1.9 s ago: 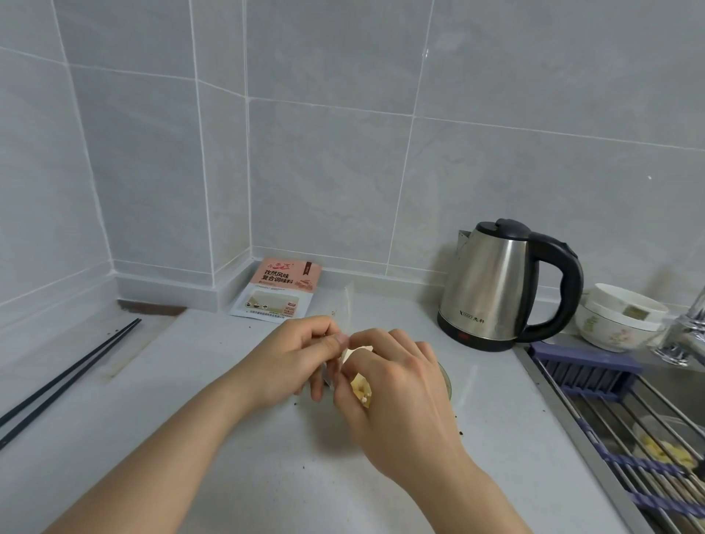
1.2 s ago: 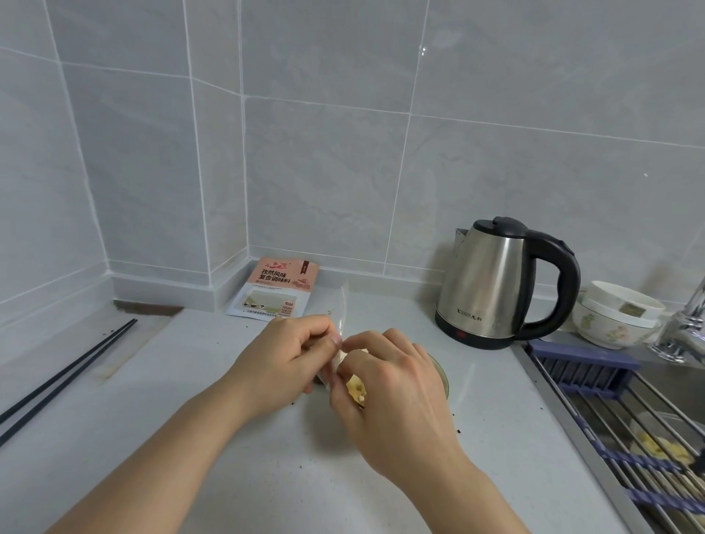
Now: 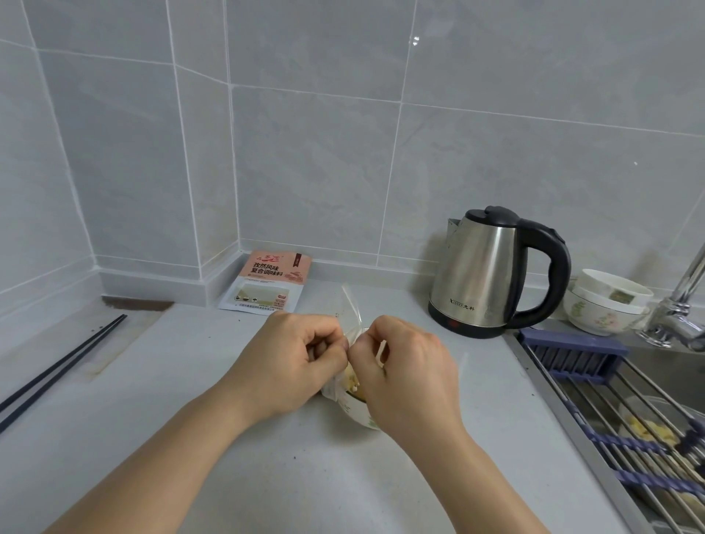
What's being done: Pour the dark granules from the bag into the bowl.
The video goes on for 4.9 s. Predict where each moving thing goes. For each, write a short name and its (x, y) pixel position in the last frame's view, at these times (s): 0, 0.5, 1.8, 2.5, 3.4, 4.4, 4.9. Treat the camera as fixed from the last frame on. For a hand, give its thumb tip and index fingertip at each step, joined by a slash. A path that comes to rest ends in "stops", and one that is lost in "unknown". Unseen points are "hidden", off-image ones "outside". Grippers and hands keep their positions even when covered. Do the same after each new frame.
clear zip bag of dark granules: (347, 347) (334, 333) (335, 296) (352, 287) (357, 296) (350, 304) (349, 300)
left hand: (344, 343)/(335, 366) (311, 302)/(296, 334) (286, 304)/(309, 319) (316, 326)/(314, 309) (303, 289)/(308, 280) (292, 289)/(309, 284) (288, 279)/(304, 270)
right hand: (361, 334)/(375, 360) (375, 330)/(387, 347) (379, 294)/(357, 297) (420, 324)/(412, 325) (397, 342)/(395, 356) (389, 354)/(381, 350) (389, 346)/(378, 351)

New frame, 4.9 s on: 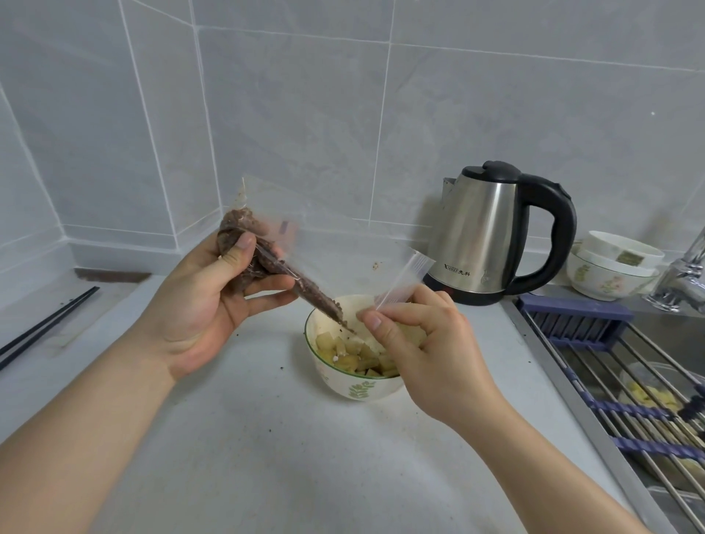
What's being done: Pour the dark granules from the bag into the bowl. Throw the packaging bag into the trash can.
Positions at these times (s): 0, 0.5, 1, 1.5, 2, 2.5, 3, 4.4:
clear zip bag of dark granules: (325, 262) (329, 267) (328, 264) (324, 262) (324, 262) (325, 261) (322, 263) (247, 277)
left hand: (255, 240)/(276, 230) (266, 243)/(284, 237) (261, 240)/(281, 237) (254, 234)/(277, 231) (253, 230)/(276, 229) (249, 229)/(274, 228) (252, 233)/(273, 231) (215, 229)/(230, 228)
right hand: (370, 311)/(358, 318) (369, 314)/(358, 318) (376, 303)/(361, 322) (373, 305)/(357, 325) (366, 311)/(350, 323) (369, 310)/(350, 318) (372, 307)/(355, 319) (356, 266)/(343, 258)

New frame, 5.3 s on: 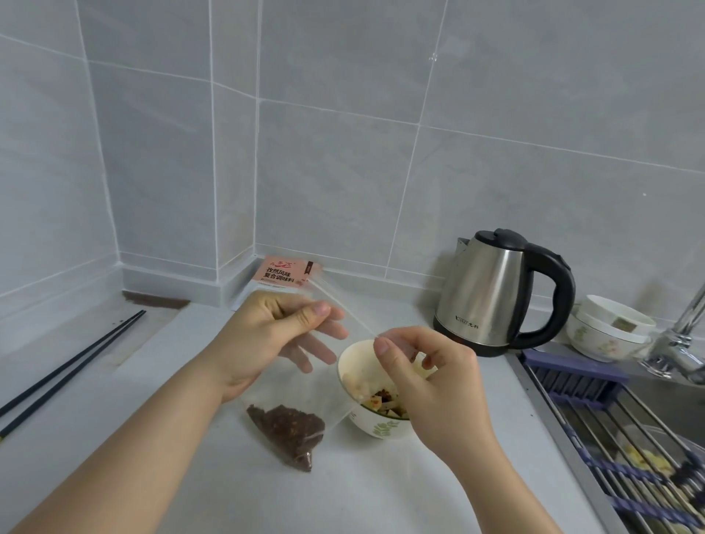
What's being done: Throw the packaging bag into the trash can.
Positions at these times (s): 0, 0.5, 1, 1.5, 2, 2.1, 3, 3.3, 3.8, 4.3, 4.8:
clear zip bag of dark granules: (308, 385) (329, 384) (334, 387) (335, 390) (336, 391) (337, 390) (344, 392) (343, 390) (340, 380) (330, 402) hidden
left hand: (325, 307)/(341, 317) (328, 305)/(344, 313) (334, 312)/(350, 321) (342, 317)/(348, 328) (351, 321)/(355, 335) (350, 319)/(353, 332) (348, 322)/(353, 335) (347, 309)/(352, 325) (337, 296)/(342, 310) (341, 316)/(340, 328) outside
right hand: (379, 342)/(375, 350) (397, 334)/(393, 344) (391, 335)/(389, 347) (382, 342)/(381, 351) (381, 344)/(381, 358) (380, 344)/(382, 355) (382, 347)/(383, 364) (379, 344)/(381, 358) (388, 334)/(392, 347) (363, 340)/(376, 325) outside

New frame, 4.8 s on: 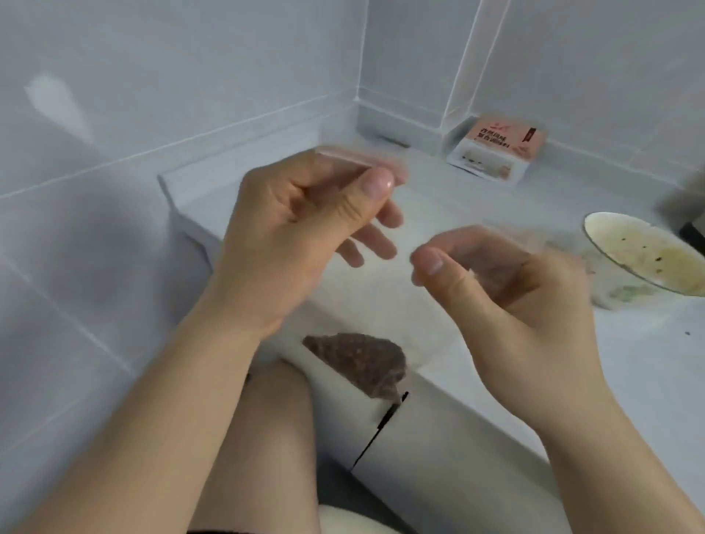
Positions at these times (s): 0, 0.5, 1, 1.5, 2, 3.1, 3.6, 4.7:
clear zip bag of dark granules: (386, 292) (113, 407) (71, 512) (71, 512) hidden hidden hidden hidden
pink and white seasoning packet: (498, 150) (498, 150) (498, 150) (498, 150) (498, 150) (491, 138) (544, 104) (694, 218)
left hand: (385, 172)/(401, 173) (115, 371)/(133, 368) (87, 449)/(89, 418) (174, 350)/(165, 402) (488, 177)/(448, 241) (506, 165)/(484, 141) (531, 127)/(530, 120) (628, 210)/(693, 213)
right hand: (417, 255)/(419, 285) (185, 386)/(195, 402) (118, 456)/(126, 428) (234, 294)/(239, 361) (659, 175)/(597, 248) outside outside outside

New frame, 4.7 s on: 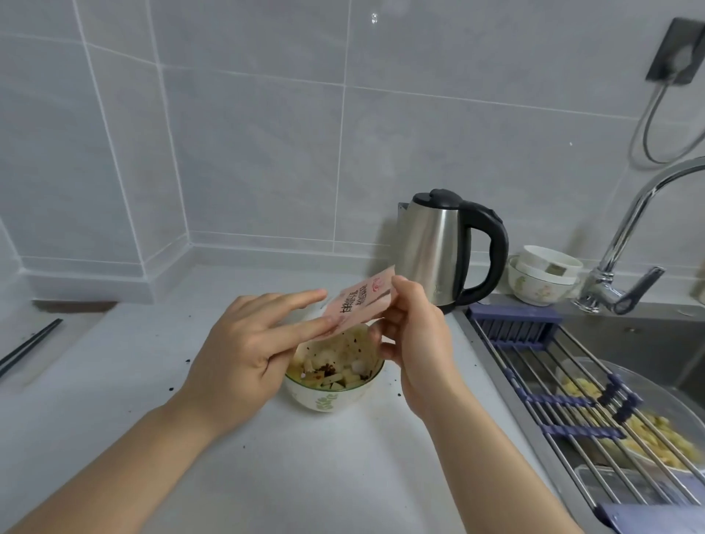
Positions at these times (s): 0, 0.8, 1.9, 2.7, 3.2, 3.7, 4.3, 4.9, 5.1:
pink and white seasoning packet: (355, 305) (301, 325) (304, 340) (282, 309) (301, 274) (277, 266) (277, 257) (276, 251) (279, 251)
left hand: (289, 331)/(332, 317) (310, 358)/(311, 275) (322, 382)/(309, 277) (226, 294)/(235, 296) (254, 293)/(273, 288) (244, 284)/(263, 283) (261, 293)/(287, 295) (256, 286)/(281, 293) (259, 286)/(283, 296)
right hand: (391, 282)/(366, 305) (322, 325)/(314, 349) (331, 337)/(324, 357) (347, 312)/(339, 326) (368, 292)/(356, 297) (345, 306)/(331, 298) (343, 305)/(331, 309) (340, 306)/(331, 322) (340, 304)/(331, 326)

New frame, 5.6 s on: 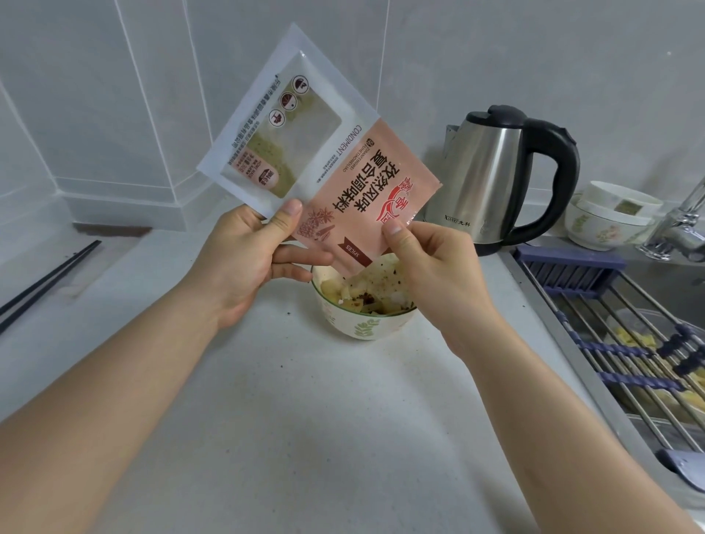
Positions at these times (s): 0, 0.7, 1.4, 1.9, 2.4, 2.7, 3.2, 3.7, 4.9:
pink and white seasoning packet: (319, 154) (320, 154) (319, 154) (317, 152) (310, 174) (295, 207) (267, 255) (261, 258) (300, 274)
left hand: (298, 204)/(322, 214) (298, 204)/(322, 216) (297, 202)/(321, 213) (295, 201)/(318, 209) (278, 200)/(300, 204) (213, 179)/(192, 169) (231, 169)/(247, 183) (199, 174)/(226, 207) (276, 188)/(290, 193)
right hand: (390, 221)/(380, 257) (389, 225)/(376, 259) (387, 224)/(379, 260) (385, 225)/(373, 253) (374, 191)/(362, 203) (339, 147)/(331, 163) (297, 174)/(294, 146) (354, 213)/(344, 212) (360, 208)/(355, 223)

